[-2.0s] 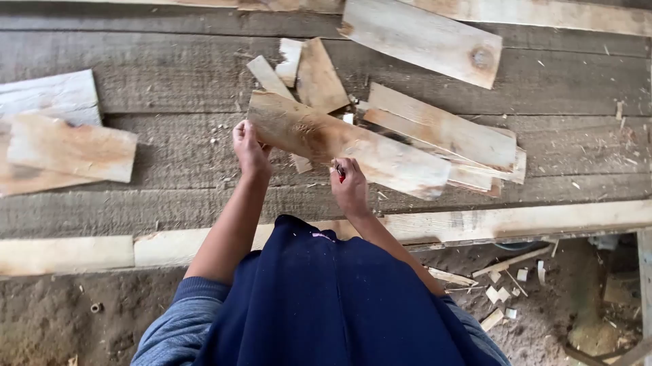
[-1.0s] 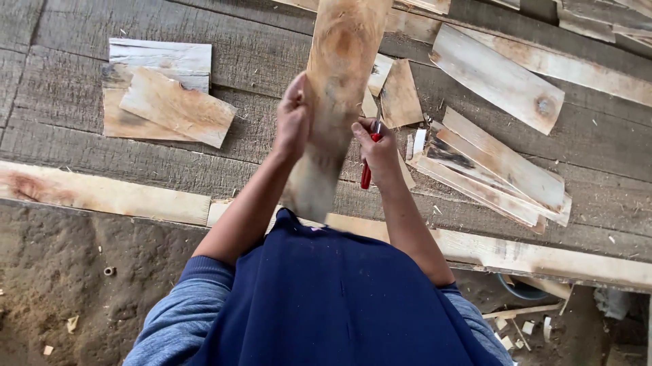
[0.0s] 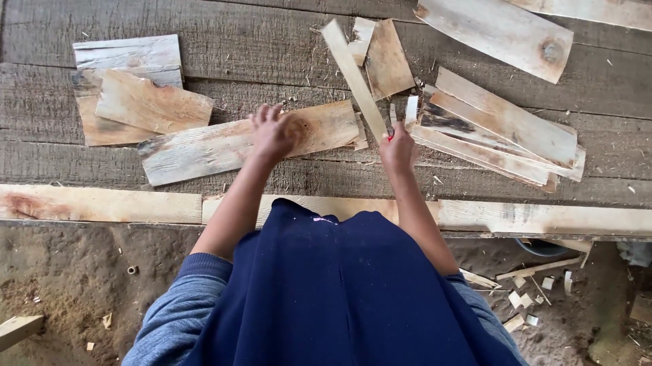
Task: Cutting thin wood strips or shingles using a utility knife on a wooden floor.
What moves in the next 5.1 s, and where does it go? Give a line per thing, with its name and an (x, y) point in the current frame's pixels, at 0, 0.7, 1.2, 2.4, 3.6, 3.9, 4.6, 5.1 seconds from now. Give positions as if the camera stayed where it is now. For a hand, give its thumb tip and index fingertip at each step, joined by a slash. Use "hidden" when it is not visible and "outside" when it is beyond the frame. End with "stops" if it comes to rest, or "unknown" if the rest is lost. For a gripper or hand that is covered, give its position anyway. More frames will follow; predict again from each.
red utility knife: (390, 137) (347, 158) (375, 149) (339, 169) (362, 168) (356, 182) (358, 170) (363, 167)
narrow wooden straightedge strip: (362, 94) (329, 115) (380, 100) (335, 115) (334, 123) (334, 123) (333, 124) (330, 127)
left hand: (294, 133)/(294, 115) (313, 154)/(307, 112) (315, 154)/(312, 112) (320, 144)/(325, 116) (328, 154)/(327, 126) stops
right hand: (385, 136)/(390, 130) (331, 165)/(339, 152) (369, 148)/(382, 127) (335, 172)/(349, 139) (350, 165)/(358, 157) (332, 177)/(348, 157) (347, 171)/(355, 153) (360, 142)/(356, 137)

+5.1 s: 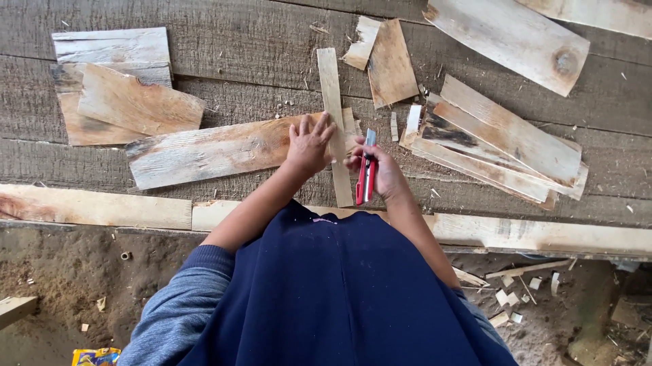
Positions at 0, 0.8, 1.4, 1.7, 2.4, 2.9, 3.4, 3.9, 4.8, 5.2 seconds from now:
red utility knife: (367, 171) (358, 169) (358, 166) (361, 197) (365, 214) (357, 171) (360, 167) (365, 202) (359, 173) (361, 167)
right hand: (365, 146)/(361, 140) (340, 127)/(351, 124) (335, 128)/(351, 132) (342, 163)/(350, 159) (344, 175)/(352, 172) (340, 134)/(350, 130) (337, 128)/(351, 128) (345, 165)/(353, 162) (344, 134)/(355, 130) (335, 129)/(351, 128)

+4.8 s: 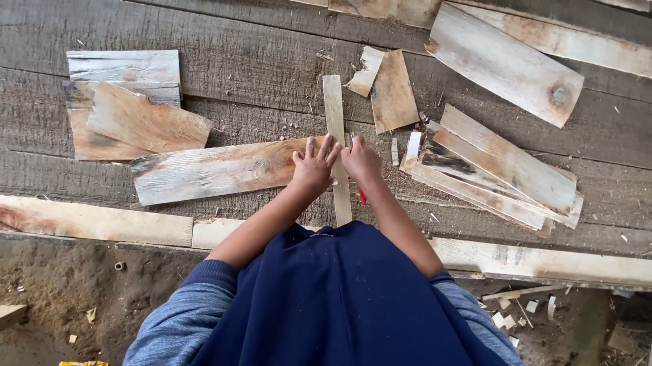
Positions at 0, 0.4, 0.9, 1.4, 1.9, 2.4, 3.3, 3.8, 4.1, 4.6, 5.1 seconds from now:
long knotted wood sheet: (244, 168) (244, 168) (244, 168) (244, 168) (244, 168) (244, 168) (244, 168) (244, 168) (244, 168) (251, 166) (269, 174)
red utility knife: (360, 189) (361, 183) (363, 211) (363, 226) (360, 201) (357, 183) (363, 217) (350, 181) (386, 167) (409, 178) (409, 178)
narrow wooden straightedge strip: (337, 150) (337, 150) (337, 150) (337, 150) (337, 150) (337, 150) (337, 150) (337, 150) (337, 150) (370, 126) (397, 126)
left hand: (332, 180)/(337, 146) (331, 179)/(337, 145) (330, 177)/(336, 145) (331, 180)/(336, 145) (331, 179)/(335, 144) (332, 180)/(335, 147) (331, 175)/(336, 141) (330, 174)/(334, 141) (331, 170)/(334, 135) (326, 153)/(320, 134) (352, 149)/(343, 147)
right hand: (346, 151)/(356, 147) (337, 145)/(352, 144) (344, 177)/(353, 172) (345, 193)/(354, 187) (348, 173)/(355, 169) (337, 145)/(349, 144) (345, 182)/(354, 177) (346, 192)/(357, 183) (375, 169)/(383, 168) (357, 179)/(368, 154) (379, 141)/(368, 151)

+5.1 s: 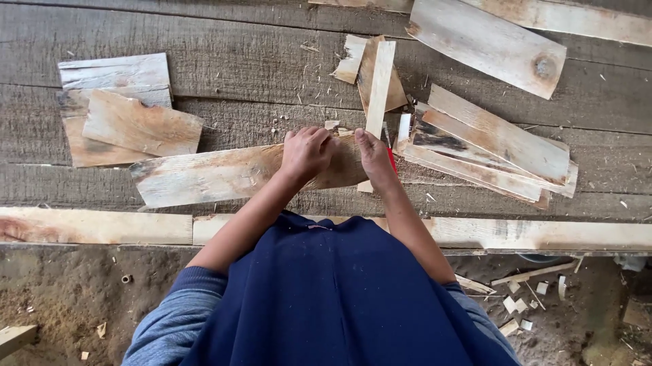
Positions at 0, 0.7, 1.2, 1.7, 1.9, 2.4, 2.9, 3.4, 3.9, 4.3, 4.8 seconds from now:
long knotted wood sheet: (251, 172) (245, 190) (230, 216) (227, 211) (226, 210) (229, 201) (253, 166) (225, 160) (207, 168) (224, 166) (236, 171)
left hand: (334, 142)/(326, 142) (340, 154)/(324, 154) (332, 157)/(318, 161) (323, 147)/(309, 154) (323, 148)/(308, 155) (320, 146)/(306, 154) (337, 185)/(340, 186) (318, 170)/(318, 164) (320, 176)/(319, 172) (317, 170)/(317, 168) (312, 161)/(314, 163)
right hand: (360, 133)/(352, 144) (359, 133)/(360, 164) (337, 139)/(347, 150) (341, 164)/(345, 178) (332, 166)/(342, 178) (329, 164)/(344, 163) (354, 144)/(354, 162) (343, 161)/(345, 175) (332, 163)/(336, 177) (341, 152)/(340, 164) (337, 148)/(338, 156)

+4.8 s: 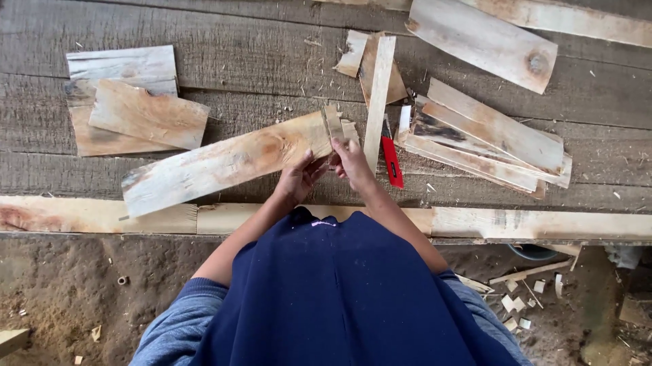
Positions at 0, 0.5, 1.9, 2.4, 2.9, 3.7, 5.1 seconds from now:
long knotted wood sheet: (234, 160) (228, 168) (222, 167) (222, 167) (222, 167) (223, 170) (244, 168)
red utility knife: (391, 159) (383, 147) (321, 160) (328, 177) (316, 137) (336, 174) (364, 145)
narrow wooden straightedge strip: (377, 107) (377, 107) (377, 107) (377, 107) (377, 107) (377, 107) (354, 107)
left hand: (309, 151)/(312, 153) (328, 159)/(328, 162) (309, 158)/(297, 129) (308, 157)/(296, 128) (308, 160)/(297, 130) (306, 165)/(298, 130) (291, 176)/(285, 132)
right hand: (334, 137)/(335, 146) (379, 159)/(383, 146) (335, 171)/(328, 146) (338, 190)/(330, 169) (328, 148)/(320, 123) (344, 190)/(336, 168) (366, 163)/(380, 149)

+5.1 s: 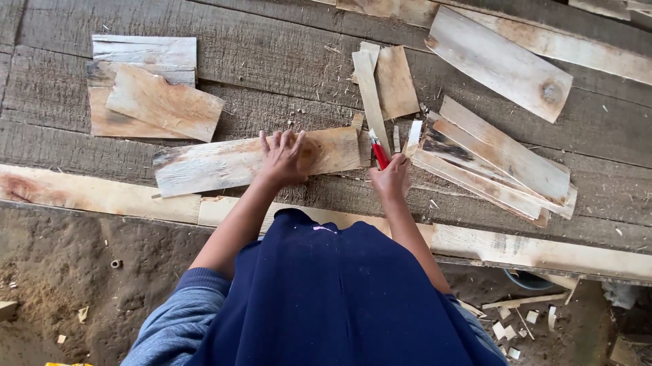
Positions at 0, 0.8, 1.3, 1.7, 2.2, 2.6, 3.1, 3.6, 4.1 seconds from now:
long knotted wood sheet: (257, 162) (310, 142) (329, 146) stops
red utility knife: (379, 153) (325, 173) (319, 172) (327, 173) (323, 172) (331, 173) (333, 177) (351, 154) (356, 146)
narrow wooden straightedge strip: (373, 114) (324, 133) (320, 135) (323, 133) (320, 134) stops
left hand: (302, 176)/(301, 131) (307, 165)/(306, 125) (307, 165)/(314, 130) (318, 167)/(317, 130) (317, 171)/(317, 127) (321, 174)/(319, 131) (322, 174)/(320, 131) stops
right hand: (377, 170)/(393, 158) (327, 187)/(338, 167) (322, 189)/(333, 169) (322, 186)/(337, 168) (321, 186)/(334, 168) (324, 180)/(337, 168) (328, 191)/(333, 176) (346, 162)/(352, 155) (353, 155)/(361, 140)

